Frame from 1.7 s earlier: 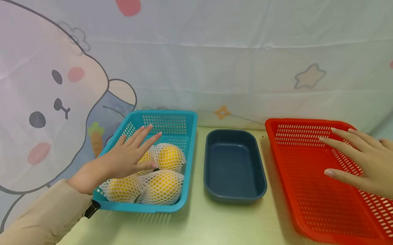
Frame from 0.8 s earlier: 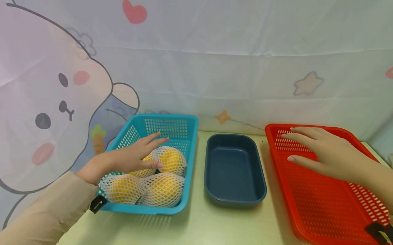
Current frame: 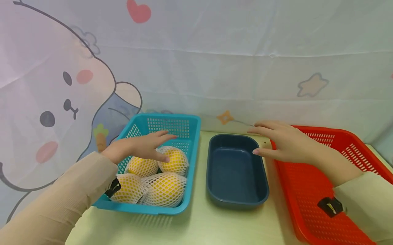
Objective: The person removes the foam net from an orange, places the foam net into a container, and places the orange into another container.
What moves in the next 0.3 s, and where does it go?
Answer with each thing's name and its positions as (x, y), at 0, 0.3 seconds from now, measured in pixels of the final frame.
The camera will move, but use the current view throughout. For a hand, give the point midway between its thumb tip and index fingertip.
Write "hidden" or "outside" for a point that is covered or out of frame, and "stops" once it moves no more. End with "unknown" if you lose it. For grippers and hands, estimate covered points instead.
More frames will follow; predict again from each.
right hand: (246, 142) (229, 140)

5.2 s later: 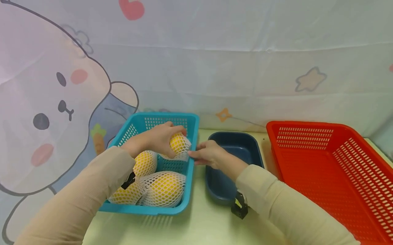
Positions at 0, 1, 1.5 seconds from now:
yellow orange: (176, 144) (184, 136) (196, 135)
white foam net: (178, 146) (186, 138) (199, 136)
left hand: (180, 144) (187, 136) (200, 135)
right hand: (189, 149) (204, 141) (208, 136)

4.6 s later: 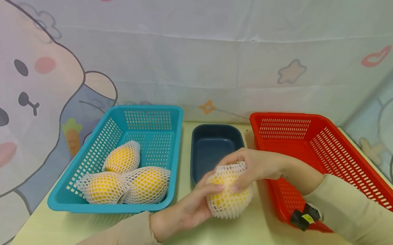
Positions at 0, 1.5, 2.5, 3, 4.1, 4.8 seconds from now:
white foam net: (230, 190) (229, 188) (228, 178) (227, 178) (225, 172) (223, 171)
right hand: (221, 179) (219, 170) (219, 163) stops

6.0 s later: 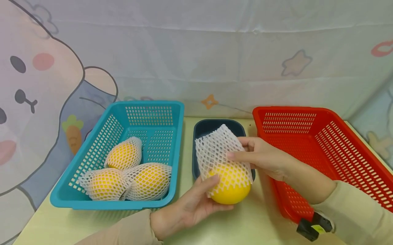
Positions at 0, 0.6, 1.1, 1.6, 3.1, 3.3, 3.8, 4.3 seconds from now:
white foam net: (223, 159) (225, 161) (227, 152) (229, 147) (212, 157) (213, 159) (216, 160) (215, 161)
left hand: (219, 165) (221, 167) (226, 173) (226, 173) (221, 176) stops
right hand: (222, 151) (220, 160) (222, 150) (222, 144) (211, 152) (211, 156) (219, 153) (221, 149)

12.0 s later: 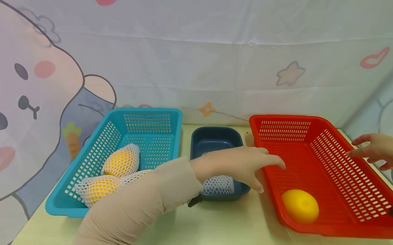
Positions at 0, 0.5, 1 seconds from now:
left hand: (267, 176) (228, 158) (196, 151)

